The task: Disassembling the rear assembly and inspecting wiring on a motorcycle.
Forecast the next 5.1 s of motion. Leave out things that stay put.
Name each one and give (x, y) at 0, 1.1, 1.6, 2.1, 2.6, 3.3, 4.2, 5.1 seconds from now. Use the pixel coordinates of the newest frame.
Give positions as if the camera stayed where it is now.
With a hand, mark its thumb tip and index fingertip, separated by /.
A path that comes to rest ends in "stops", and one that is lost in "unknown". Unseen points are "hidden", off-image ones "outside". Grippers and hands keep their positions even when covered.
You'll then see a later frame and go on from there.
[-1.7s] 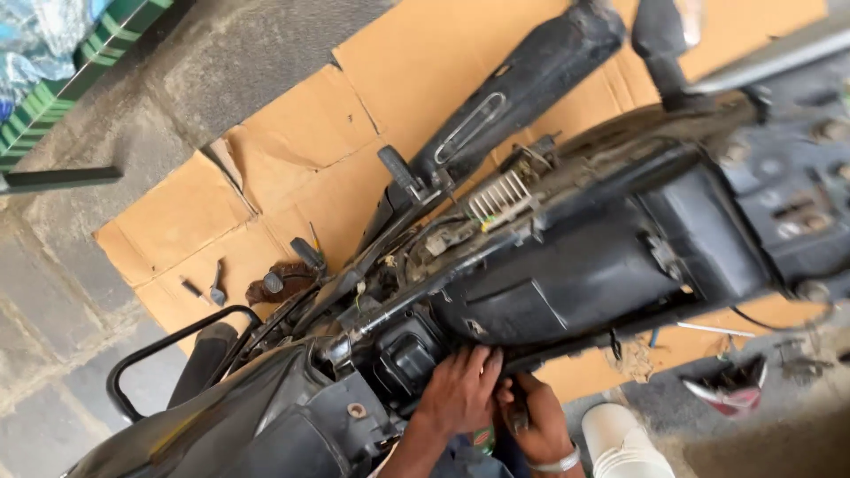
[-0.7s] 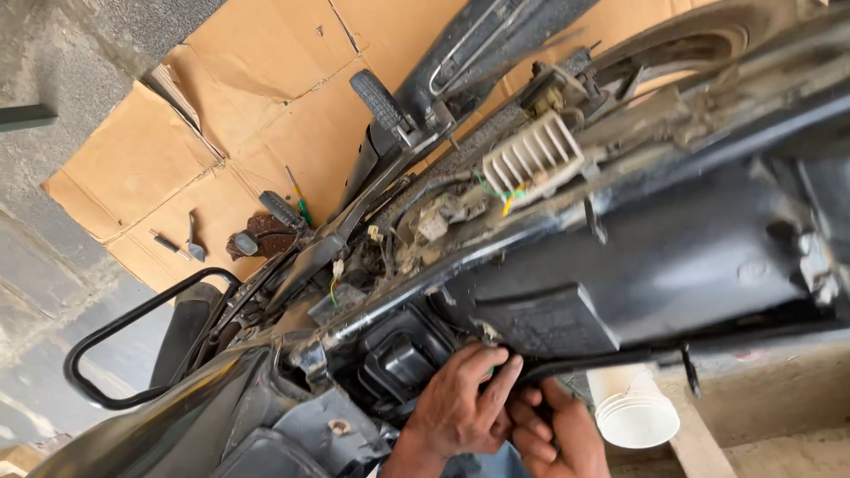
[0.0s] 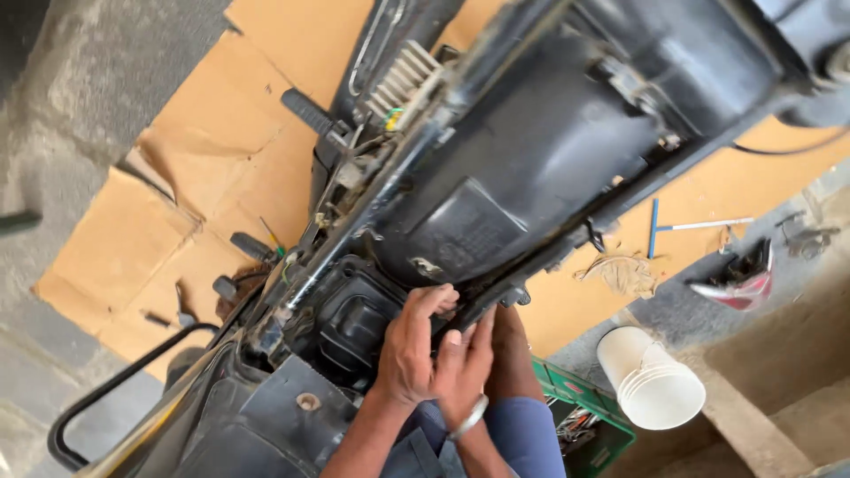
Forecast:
metal spanner: hidden (473, 341) hidden hidden hidden (483, 291) hidden (489, 325)
left hand: (455, 329)/(447, 283) (481, 299)/(488, 263) (471, 306)/(489, 258) (459, 302)/(477, 251) (460, 294)/(474, 249) (457, 275)/(472, 250) (454, 284)/(477, 244) (451, 291)/(472, 245)
right hand: (457, 321)/(476, 290) (513, 309)/(492, 286) (486, 318)/(525, 288) (467, 308)/(522, 280) (466, 301)/(514, 274) (480, 307)/(492, 268) (481, 276)/(473, 275) (505, 286)/(486, 277)

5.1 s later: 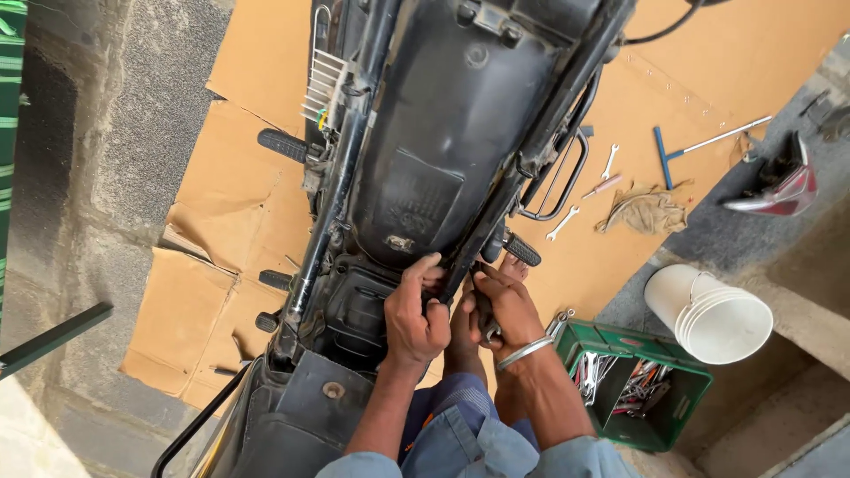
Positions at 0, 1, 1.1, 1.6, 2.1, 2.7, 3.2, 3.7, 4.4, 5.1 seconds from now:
metal spanner: (483, 313) (473, 325) (472, 326) (485, 315) (494, 319) (505, 325) (493, 319) (488, 322) (474, 304) (486, 320)
right hand: (483, 274)/(466, 272) (473, 294)/(491, 261) (478, 290)/(481, 266) (477, 274)/(466, 274) (469, 293)/(479, 266) (492, 275)/(480, 281) (482, 275)/(470, 283) (484, 276)/(468, 267) (480, 286)/(495, 251) (486, 276)/(476, 276)

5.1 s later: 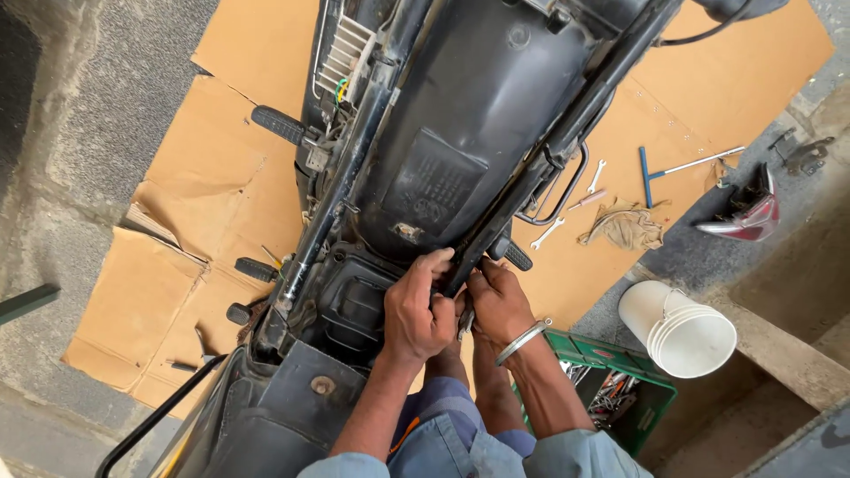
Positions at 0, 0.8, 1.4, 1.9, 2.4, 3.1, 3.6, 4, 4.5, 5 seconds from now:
metal spanner: (466, 316) (457, 328) (458, 326) (469, 328) (476, 315) (476, 323) (476, 329) (474, 335) hidden hidden
right hand: (474, 271)/(462, 270) (466, 295)/(482, 260) (465, 275)/(466, 260) (469, 278)/(455, 272) (473, 268)/(459, 262) (459, 284)/(485, 253) (477, 278)/(474, 247) (471, 277)/(472, 251) (454, 275)/(466, 246) (448, 295)/(490, 251)

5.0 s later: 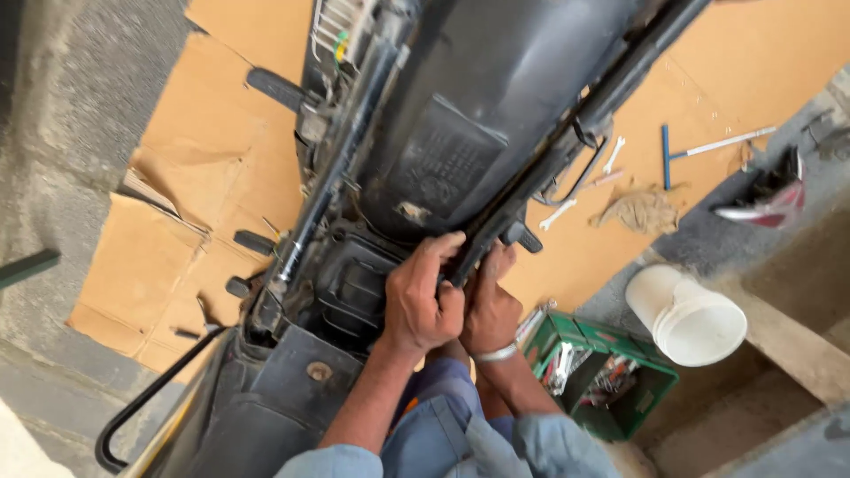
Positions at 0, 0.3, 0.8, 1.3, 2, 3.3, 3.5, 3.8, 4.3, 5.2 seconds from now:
metal spanner: hidden hidden (479, 267) (476, 251) (550, 202) (483, 265) (513, 259) (485, 235) (477, 235) (542, 193)
left hand: (443, 280)/(455, 232) (458, 268)/(463, 226) (468, 268)/(482, 220) (493, 256)/(479, 208) (494, 241)/(483, 203) (495, 245)/(487, 216) (499, 243)/(490, 214) (505, 246)/(497, 214) stops
right hand: (452, 280)/(500, 239) (466, 265)/(482, 253) (481, 285)/(460, 267) (470, 269)/(474, 254) (561, 198)/(569, 183) (478, 280)/(482, 247) (504, 265)/(541, 229) (473, 265)/(493, 231) (462, 243)/(492, 220) (545, 199)/(565, 179)

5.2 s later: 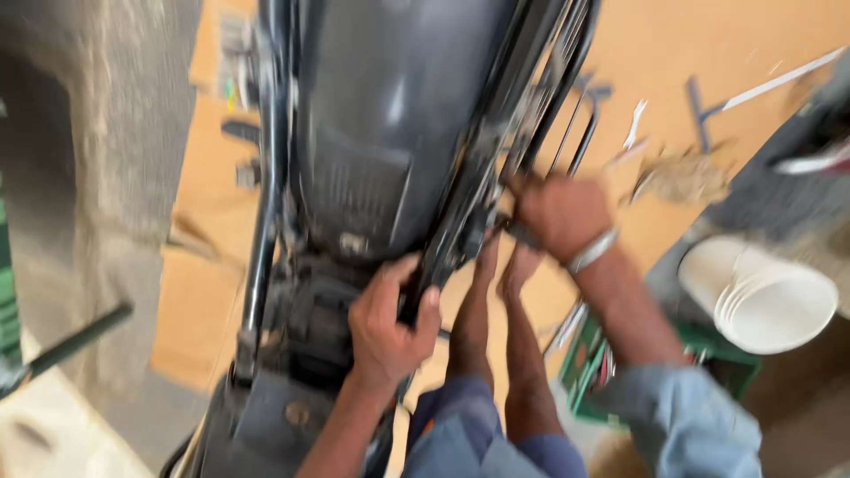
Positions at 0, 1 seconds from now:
metal spanner: (502, 210) (449, 323)
right hand: (507, 215)/(522, 188) (435, 355)/(457, 294)

